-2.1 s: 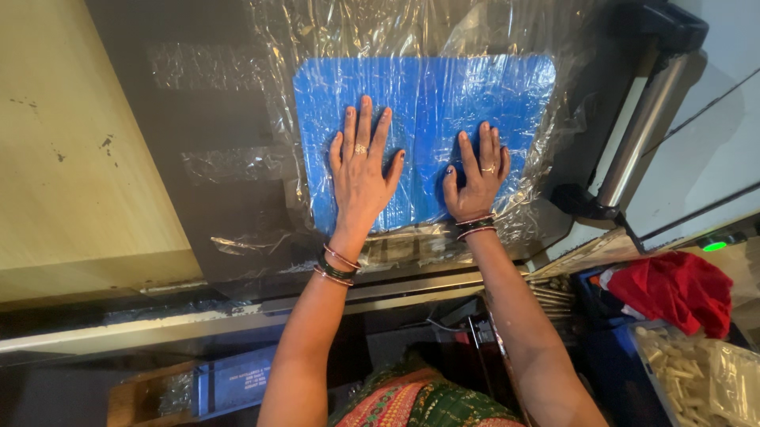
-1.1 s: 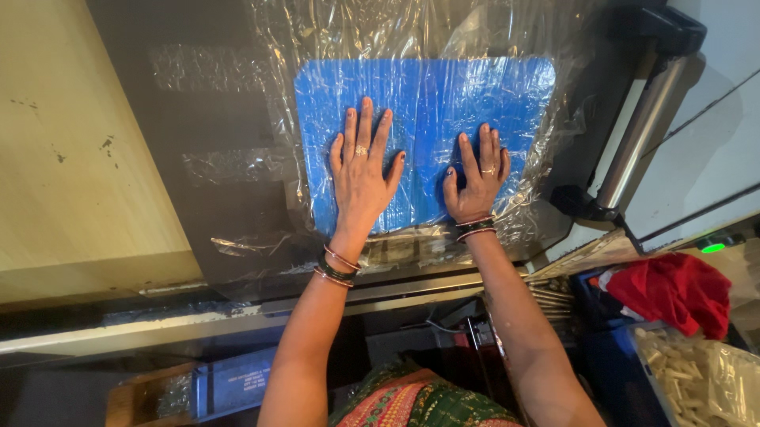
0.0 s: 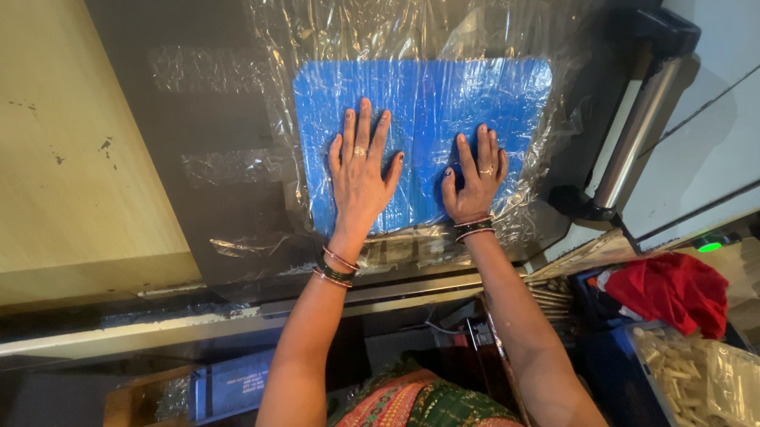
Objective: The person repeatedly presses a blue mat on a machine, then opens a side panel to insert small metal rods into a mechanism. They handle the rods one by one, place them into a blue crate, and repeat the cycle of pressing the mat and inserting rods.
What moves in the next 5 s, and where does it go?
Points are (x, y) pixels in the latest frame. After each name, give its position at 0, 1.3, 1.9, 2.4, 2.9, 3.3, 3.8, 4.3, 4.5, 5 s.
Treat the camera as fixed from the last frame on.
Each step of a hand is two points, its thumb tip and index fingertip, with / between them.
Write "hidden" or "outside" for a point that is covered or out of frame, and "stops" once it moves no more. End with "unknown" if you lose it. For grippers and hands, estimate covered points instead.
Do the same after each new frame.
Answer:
sliding machine door with blue panel: (420, 144) (420, 144) (420, 144) (420, 144) (420, 144) (420, 144) (420, 144) (420, 144) (420, 144) (405, 150)
right hand: (451, 169)/(462, 136) (451, 170)/(461, 136) (452, 169)/(462, 136) (451, 170)/(462, 136) (451, 170)/(462, 137) (451, 170)/(462, 136) (452, 169)/(463, 135) (454, 169)/(465, 136) (459, 172)/(470, 139) (628, 217)/(639, 181)

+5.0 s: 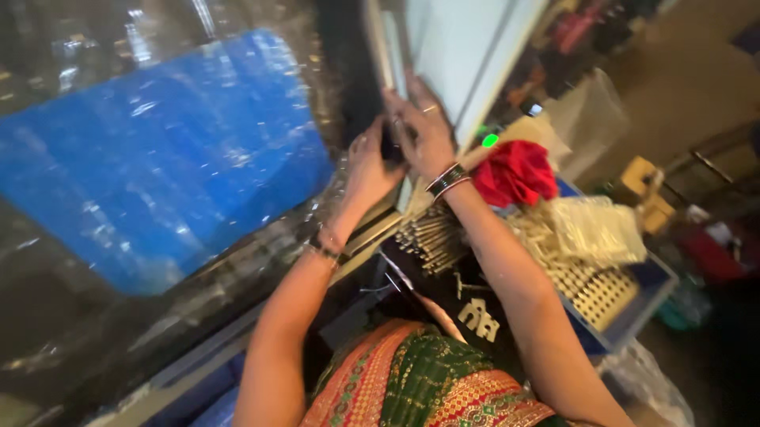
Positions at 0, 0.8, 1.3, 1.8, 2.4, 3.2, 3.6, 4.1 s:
sliding machine door with blue panel: (160, 160) (145, 233) (24, 333) outside outside stops
steel rod: hidden hidden (113, 205) (113, 205) (117, 212) (269, 228) (450, 310) (448, 292)
steel rod: (474, 287) (474, 287) (474, 287) (474, 287) (474, 287) (481, 296) (485, 300) (451, 259)
small metal drive clamp: hidden hidden hidden (33, 246) (68, 240) (262, 220) (462, 311) hidden
small metal drive clamp: (458, 286) (458, 286) (458, 286) (458, 286) (458, 286) (458, 286) (476, 297) (449, 247)
left hand: (399, 162)/(379, 126) (328, 201)/(326, 198) unknown
right hand: (405, 125)/(390, 92) (494, 219)/(483, 209) (490, 175)/(482, 167) (493, 146)/(481, 152) (511, 165)/(506, 165) (464, 291)/(464, 290) (482, 291)/(476, 290) (447, 260)/(443, 250)

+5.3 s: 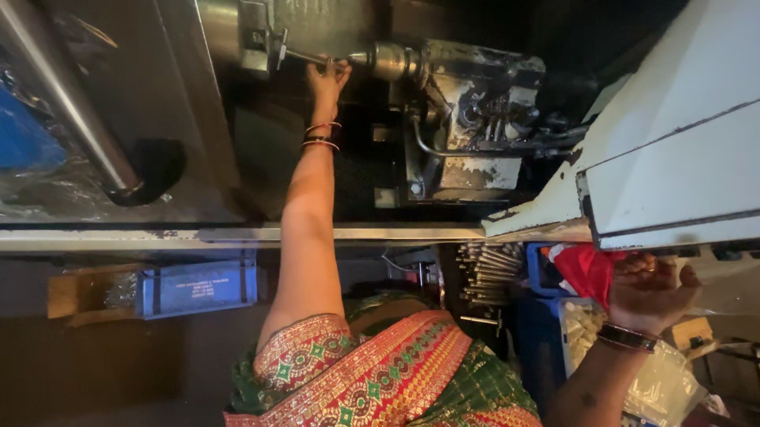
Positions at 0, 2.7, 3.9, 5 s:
sliding machine door with blue panel: (95, 125) (165, 119) (341, 206) (341, 206)
steel rod: (479, 320) (472, 332) (489, 313) (522, 324)
steel rod: (313, 59) (340, 70) hidden hidden
left hand: (332, 54)/(326, 51) (187, 109)/(116, 106) (499, 286)/(508, 265) (498, 328)/(495, 326)
right hand: (693, 264)/(666, 262) (480, 318)/(480, 310) (499, 326)/(501, 318) (543, 301)/(533, 307)

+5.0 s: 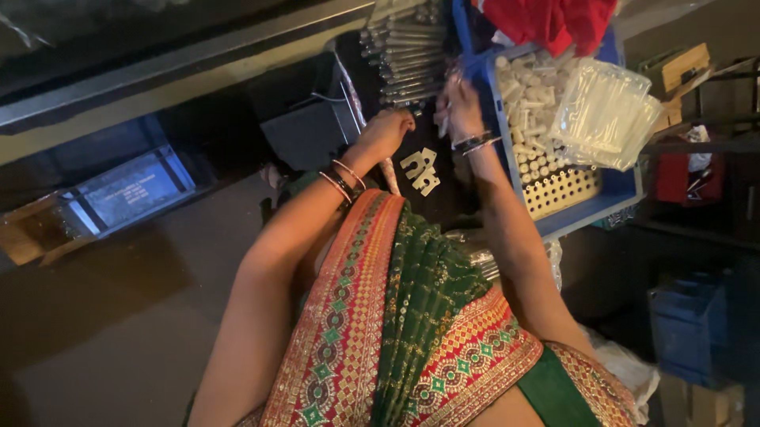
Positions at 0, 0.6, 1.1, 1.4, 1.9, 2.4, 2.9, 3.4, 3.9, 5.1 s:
steel rod: (446, 109) (429, 104) (443, 107) (418, 151) (430, 127) (440, 114) (427, 96) (399, 114) (397, 113) (390, 116)
flat metal snap gauge: (429, 157) (429, 157) (429, 157) (426, 147) (421, 130) (415, 117) (407, 112) (382, 116) stops
left hand: (408, 127)/(407, 125) (421, 121)/(414, 138) (375, 101)/(374, 80) (375, 78)/(394, 71) (399, 126)/(386, 109) (403, 114)/(410, 125) (393, 109)/(404, 114) (378, 97)/(383, 115) (379, 99)/(390, 107) (381, 104)/(390, 106)
right hand: (458, 74)/(449, 85) (447, 81)/(434, 89) (456, 67)/(446, 75) (409, 163)/(414, 151) (418, 136)/(423, 131) (441, 109)/(429, 105) (432, 108)/(432, 89) (406, 123)/(403, 107) (407, 122)/(403, 107) (400, 127)/(396, 112)

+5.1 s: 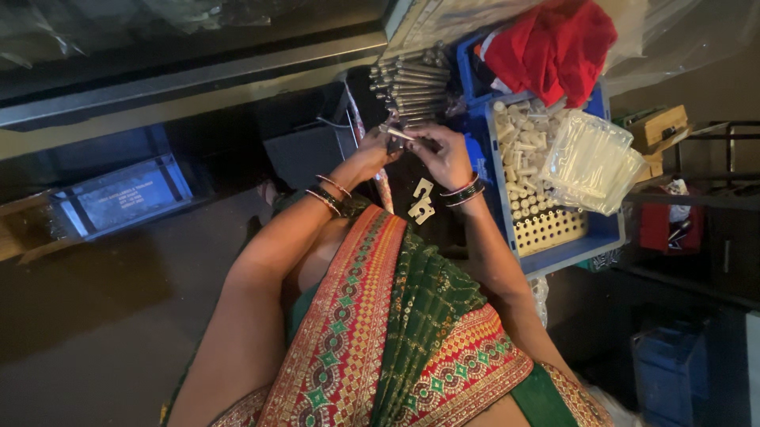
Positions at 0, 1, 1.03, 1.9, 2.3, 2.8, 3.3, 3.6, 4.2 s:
steel rod: (404, 136) (431, 173) (430, 174) (440, 155) (431, 143) (455, 131) (452, 136) (439, 133) (420, 139)
flat metal snap gauge: (393, 138) (384, 157) (385, 157) hidden hidden hidden hidden hidden hidden
flat metal snap gauge: (423, 190) (423, 190) (423, 190) (432, 176) (432, 163) (432, 149) (426, 135) (433, 144) (423, 151)
left hand: (390, 127)/(398, 130) (385, 132)/(383, 140) (385, 131)/(385, 140) (396, 138)/(406, 146) (402, 144)/(407, 146) (407, 154)/(406, 147) (408, 140)/(412, 141) (411, 136)/(418, 146) (409, 139)/(413, 140)
right hand: (412, 147)/(409, 133) (418, 193)/(434, 181) (417, 197)/(433, 185) (426, 172)/(436, 160) (432, 163)/(440, 148) (432, 151)/(445, 144) (426, 150)/(439, 147) (415, 167)/(430, 137) (403, 162)/(421, 127)

